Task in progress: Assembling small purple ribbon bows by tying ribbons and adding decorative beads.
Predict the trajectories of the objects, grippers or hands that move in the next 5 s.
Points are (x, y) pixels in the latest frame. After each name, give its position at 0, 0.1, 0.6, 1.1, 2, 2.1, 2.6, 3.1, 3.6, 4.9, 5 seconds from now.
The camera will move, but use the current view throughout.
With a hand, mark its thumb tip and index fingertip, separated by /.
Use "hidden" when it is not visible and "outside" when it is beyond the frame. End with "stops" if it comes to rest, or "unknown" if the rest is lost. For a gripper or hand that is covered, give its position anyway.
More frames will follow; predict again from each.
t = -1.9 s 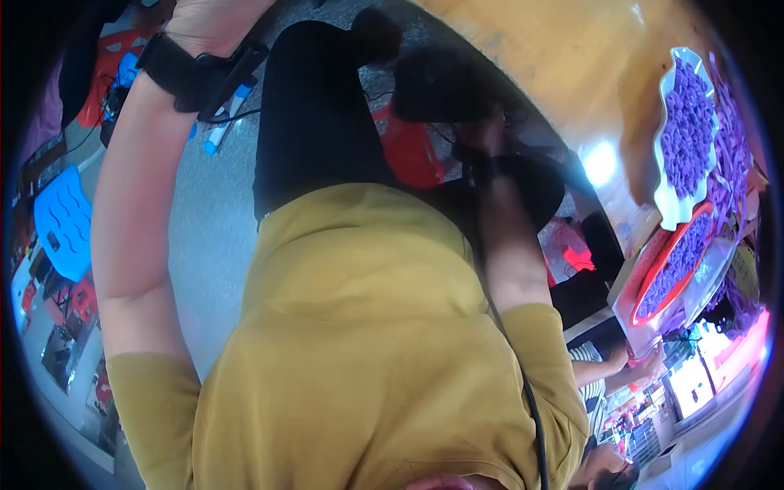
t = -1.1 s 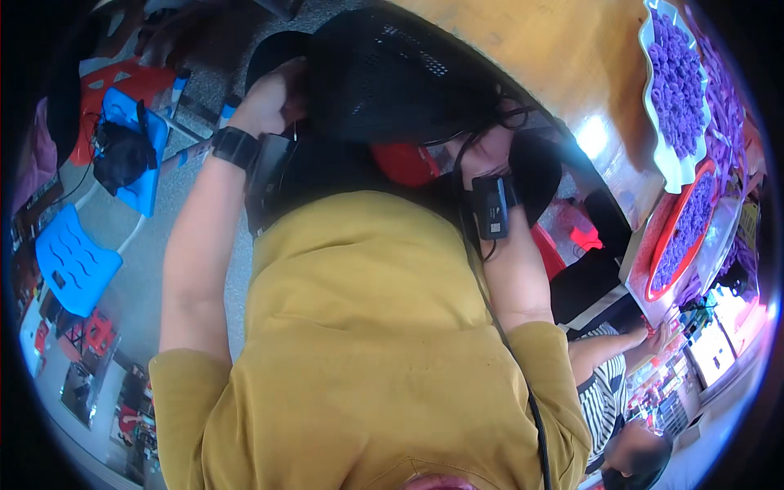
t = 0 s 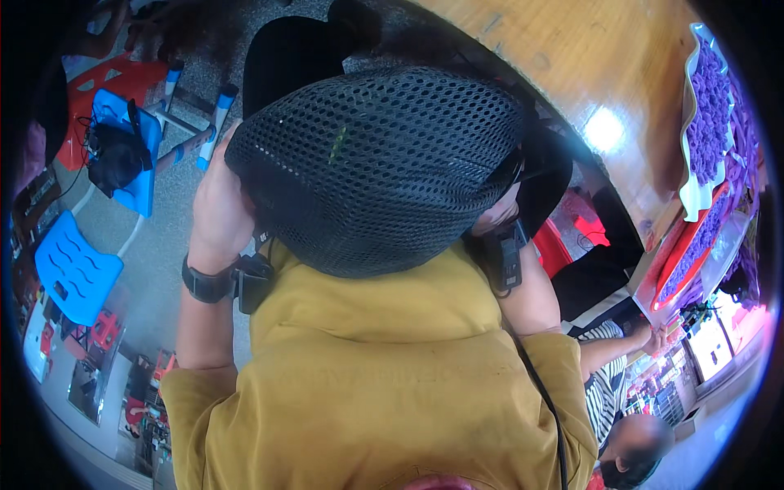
black mesh bag: (374, 168) (375, 166) (425, 115) (460, 96) (449, 99) (457, 104) hidden hidden hidden hidden hidden
thin metal threading needle: hidden hidden hidden hidden (270, 118) (254, 115) (240, 132) hidden hidden hidden hidden
left hand: (251, 164)/(248, 124) (253, 165)/(250, 124) (326, 74)/(350, 76) (366, 69)/(378, 69) (277, 89)/(297, 81) (264, 100)/(281, 92) (252, 118)/(264, 113) (227, 139)/(240, 133) (220, 167)/(229, 161) unknown
right hand: (511, 124)/(475, 101) (512, 123)/(476, 104) (548, 118)/(514, 101) (501, 114)/(499, 102) (486, 81)/(481, 99) (480, 84)/(493, 78) (495, 99)/(507, 87) (500, 103)/(510, 91) (499, 96)/(506, 79) (470, 133)/(468, 97) (465, 133)/(464, 97)

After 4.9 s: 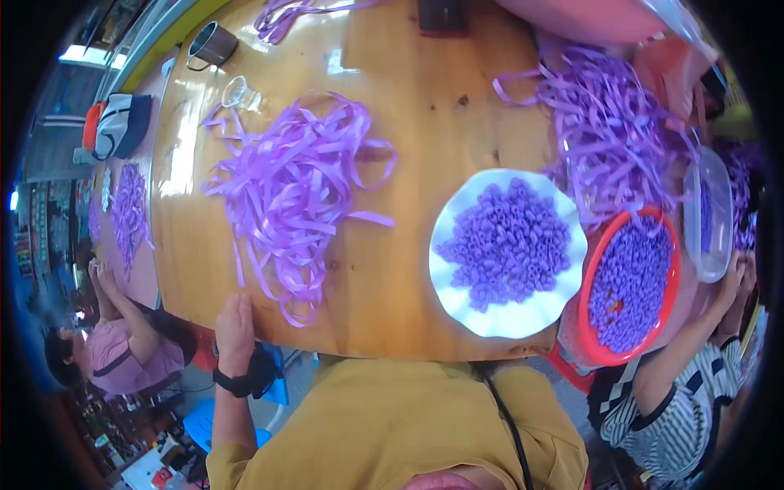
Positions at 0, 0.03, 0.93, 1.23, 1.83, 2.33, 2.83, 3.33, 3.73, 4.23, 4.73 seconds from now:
purple ribbon strip: (368, 218) (368, 218) (369, 216) (358, 219) (327, 228) (379, 241) (397, 284) (469, 310) (479, 319) (475, 325) (453, 281)
left hand: (244, 299)/(244, 306) (244, 300)/(243, 306) (335, 256)/(328, 241) (358, 199)/(356, 186) (297, 293)/(316, 274) (333, 259)/(337, 257) (234, 183)/(228, 155) (428, 286)/(442, 270) (501, 269)/(510, 253) (485, 266)/(486, 260) (349, 288)/(344, 275)
right hand: (450, 315)/(445, 288) (447, 317)/(442, 289) (444, 378)/(439, 360) (421, 393)/(412, 378) (310, 312)/(294, 264) (463, 226)/(416, 229) (647, 412)/(620, 420) (555, 352)/(548, 344) (543, 342)/(541, 334) (522, 344)/(529, 328) (374, 308)/(367, 280)

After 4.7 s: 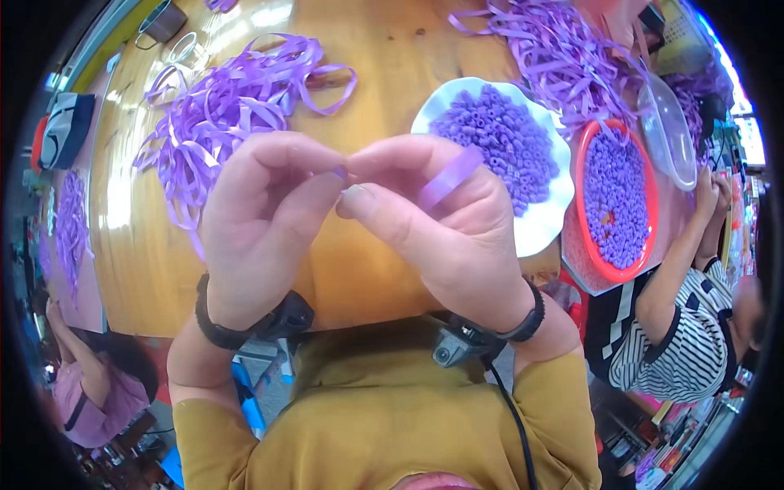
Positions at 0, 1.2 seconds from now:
purple ribbon strip: (451, 176) (361, 155)
small purple bead: (339, 175) (321, 195)
left hand: (324, 183)/(318, 155) (310, 206)/(301, 192)
right hand: (361, 205)/(349, 167) (326, 186)/(322, 181)

